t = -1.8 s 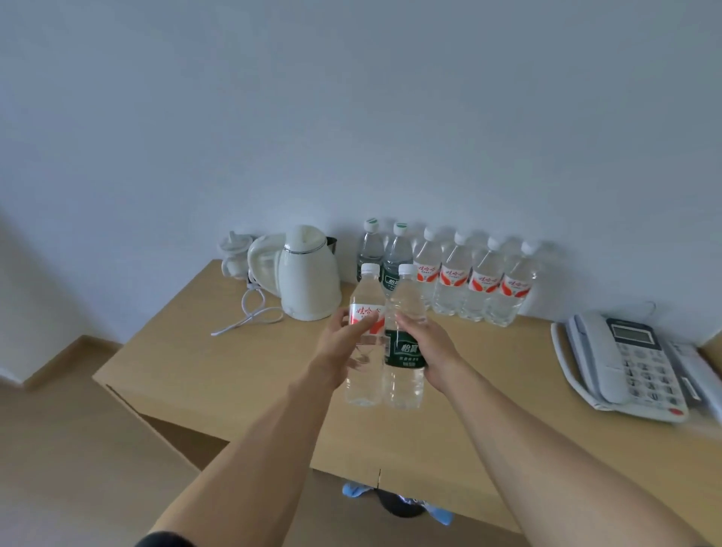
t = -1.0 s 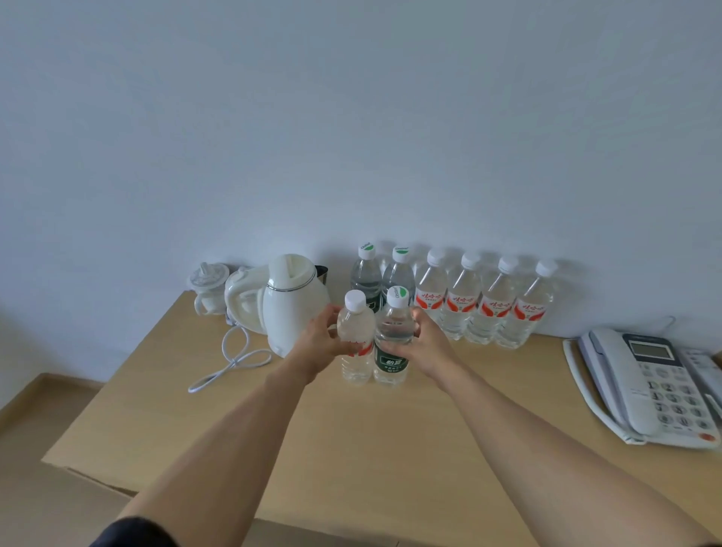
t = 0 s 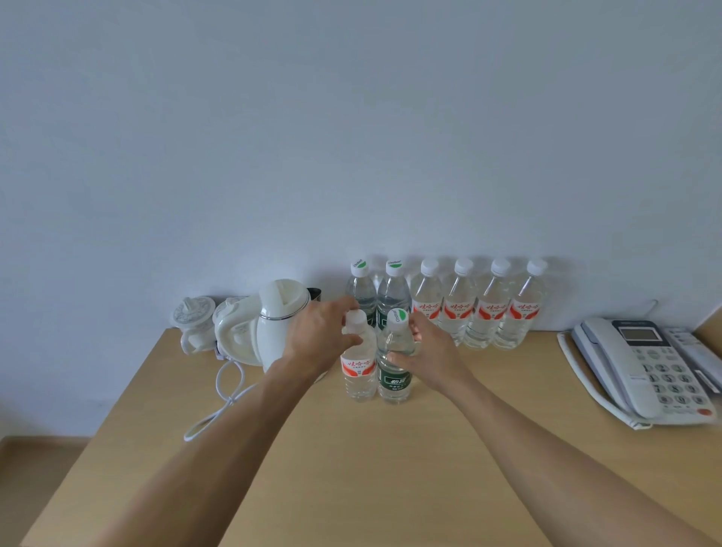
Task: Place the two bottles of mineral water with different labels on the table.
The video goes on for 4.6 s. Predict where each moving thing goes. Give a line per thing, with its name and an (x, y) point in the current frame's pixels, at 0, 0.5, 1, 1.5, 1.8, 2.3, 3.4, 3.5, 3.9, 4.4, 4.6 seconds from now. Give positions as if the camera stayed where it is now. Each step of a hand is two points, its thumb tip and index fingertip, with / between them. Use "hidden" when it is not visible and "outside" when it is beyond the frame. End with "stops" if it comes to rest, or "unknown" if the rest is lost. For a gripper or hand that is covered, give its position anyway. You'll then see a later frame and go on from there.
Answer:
white-capped water bottle with red and white label: (359, 358) (360, 343) (360, 331) stops
water bottle with green label: (395, 358) (396, 358) (395, 358) (398, 341) (391, 330) stops
left hand: (360, 336)/(355, 306) (364, 320)/(362, 293) (361, 306)/(359, 280) (360, 307)/(358, 280) (360, 306)/(358, 278) (360, 307)/(358, 281) (363, 303)/(359, 282) (363, 304)/(359, 280) (369, 292)/(356, 271) (380, 225)/(375, 213) (421, 232)/(417, 216)
right hand: (387, 357)/(397, 328) (388, 356)/(398, 327) (387, 357)/(399, 325) (395, 338)/(403, 311) (389, 327)/(396, 307) (391, 323)/(400, 303) (391, 322)/(400, 300) (391, 321)/(400, 299) (404, 319)/(404, 289) (443, 257)/(454, 240) (465, 263)/(479, 243)

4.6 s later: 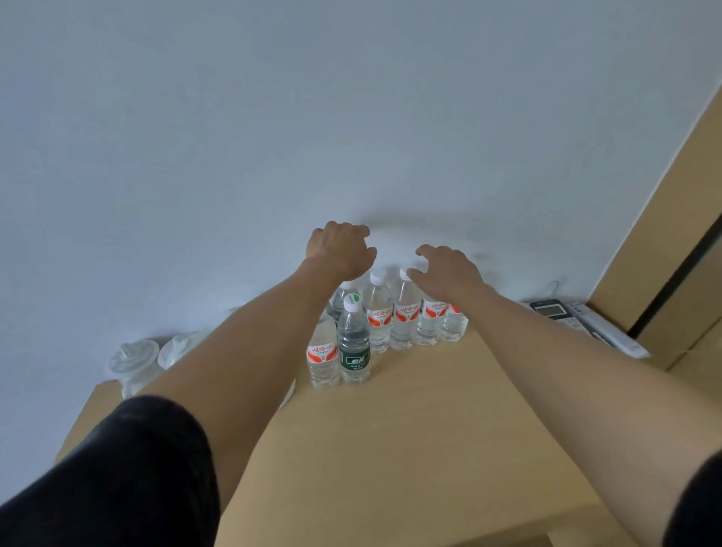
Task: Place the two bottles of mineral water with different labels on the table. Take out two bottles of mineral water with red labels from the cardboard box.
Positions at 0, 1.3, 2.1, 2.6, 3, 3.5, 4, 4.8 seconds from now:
left hand: (369, 244)/(363, 231) outside outside outside outside outside outside outside
right hand: (410, 267)/(419, 250) outside outside outside outside outside outside outside

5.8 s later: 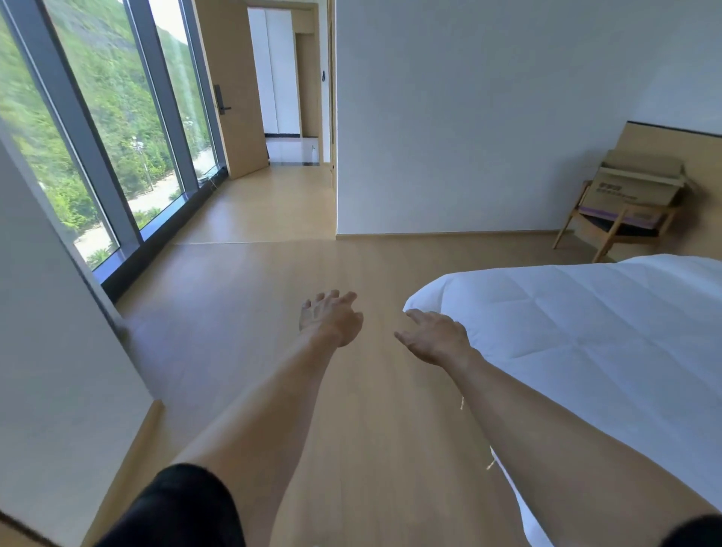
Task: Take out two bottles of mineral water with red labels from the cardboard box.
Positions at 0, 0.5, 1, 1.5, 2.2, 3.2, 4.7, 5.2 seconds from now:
left hand: (359, 310)/(353, 293) (343, 229)/(342, 222) (354, 200)/(353, 197) (369, 180)/(367, 178) (397, 157)/(398, 158) (477, 155)/(479, 156) (592, 159)/(596, 161) (622, 160)/(624, 162)
right hand: (397, 329)/(409, 315) (370, 238)/(381, 233) (378, 208)/(387, 208) (386, 187)/(393, 187) (408, 166)/(417, 164) (480, 163)/(489, 166) (599, 161)/(608, 165) (634, 161)/(644, 164)

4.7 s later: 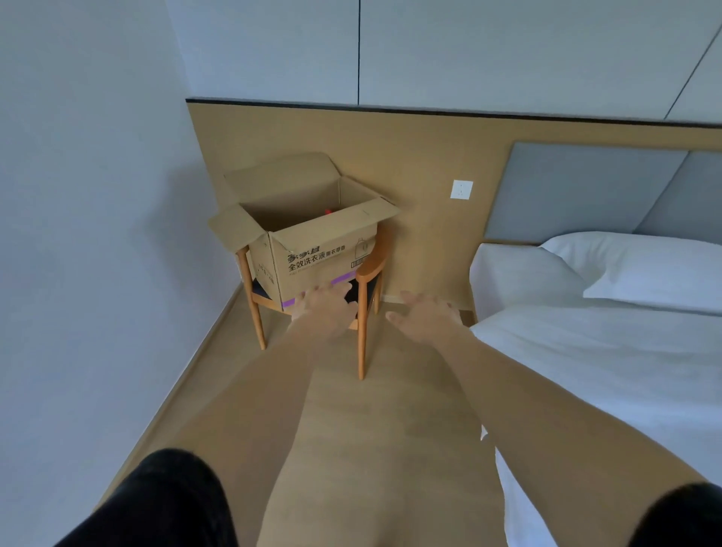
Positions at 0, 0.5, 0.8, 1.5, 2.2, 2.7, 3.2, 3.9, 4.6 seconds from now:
red-capped water bottle with red label: hidden hidden hidden hidden (360, 225) (360, 225) (360, 225) (342, 226) (336, 231)
left hand: (350, 303)/(347, 292) (364, 240)/(361, 238) (360, 208)/(357, 202) (323, 180)/(318, 175) (304, 200)/(295, 197) (307, 214)/(298, 211) (325, 239)/(321, 238) (317, 232)/(317, 230) (319, 253)/(316, 246)
right hand: (388, 312)/(401, 301) (405, 244)/(413, 235) (392, 206)/(402, 200) (352, 176)/(356, 171) (326, 195)/(322, 194) (327, 207)/(323, 206) (348, 224)/(339, 226) (340, 223)/(339, 228) (343, 238)/(330, 237)

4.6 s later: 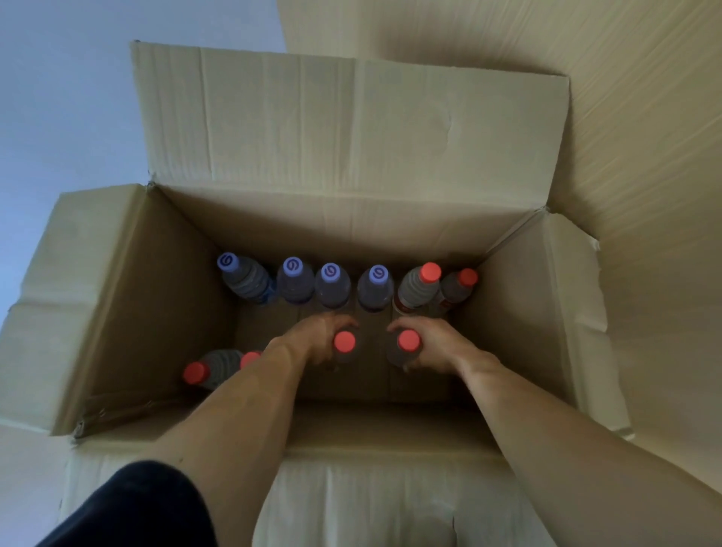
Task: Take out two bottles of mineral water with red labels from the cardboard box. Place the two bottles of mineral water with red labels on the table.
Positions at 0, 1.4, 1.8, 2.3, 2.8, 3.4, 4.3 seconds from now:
red-capped water bottle with red label: (343, 346) (314, 266) (309, 287) (302, 303) (127, 385) hidden hidden
red-capped water bottle with red label: (404, 346) (432, 292) (427, 291) (429, 314) (261, 371) hidden hidden
left hand: (329, 368)/(353, 322) (328, 217)/(333, 230) (334, 219)/(330, 246) (320, 262)/(307, 259) (124, 326)/(158, 310) unknown
right hand: (408, 370)/(392, 328) (451, 222)/(417, 229) (451, 198)/(394, 228) (413, 240)/(383, 254) (210, 271)/(240, 288) unknown

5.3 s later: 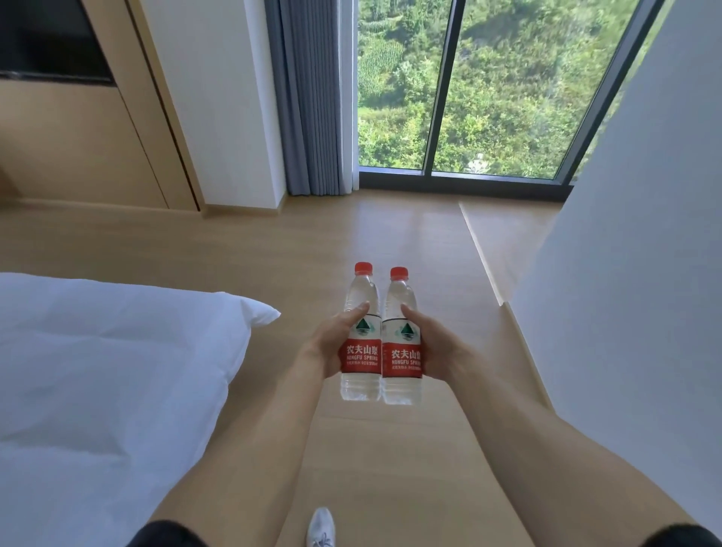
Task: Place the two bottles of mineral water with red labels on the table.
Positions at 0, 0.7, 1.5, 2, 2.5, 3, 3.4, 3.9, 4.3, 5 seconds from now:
red-capped water bottle with red label: (361, 335) (322, 250) (303, 183) (277, 161) (230, 141) (176, 135) (139, 128) (72, 127) (34, 123) outside
red-capped water bottle with red label: (402, 338) (351, 250) (323, 185) (294, 160) (247, 139) (191, 133) (152, 126) (87, 121) (51, 119) outside
left hand: (372, 305)/(382, 320) (329, 228)/(336, 240) (305, 166)/(308, 177) (278, 146)/(281, 156) (231, 126)/(234, 137) (176, 122)/(174, 133) (137, 114)/(131, 127) (68, 114)/(64, 126) (29, 109)/(28, 121) outside
right hand: (394, 307)/(378, 325) (343, 228)/(335, 245) (315, 169)/(311, 187) (287, 147)/(285, 162) (238, 126)/(240, 141) (181, 121)/(183, 135) (140, 114)/(140, 127) (73, 110)/(75, 123) (36, 108)/(39, 121) outside

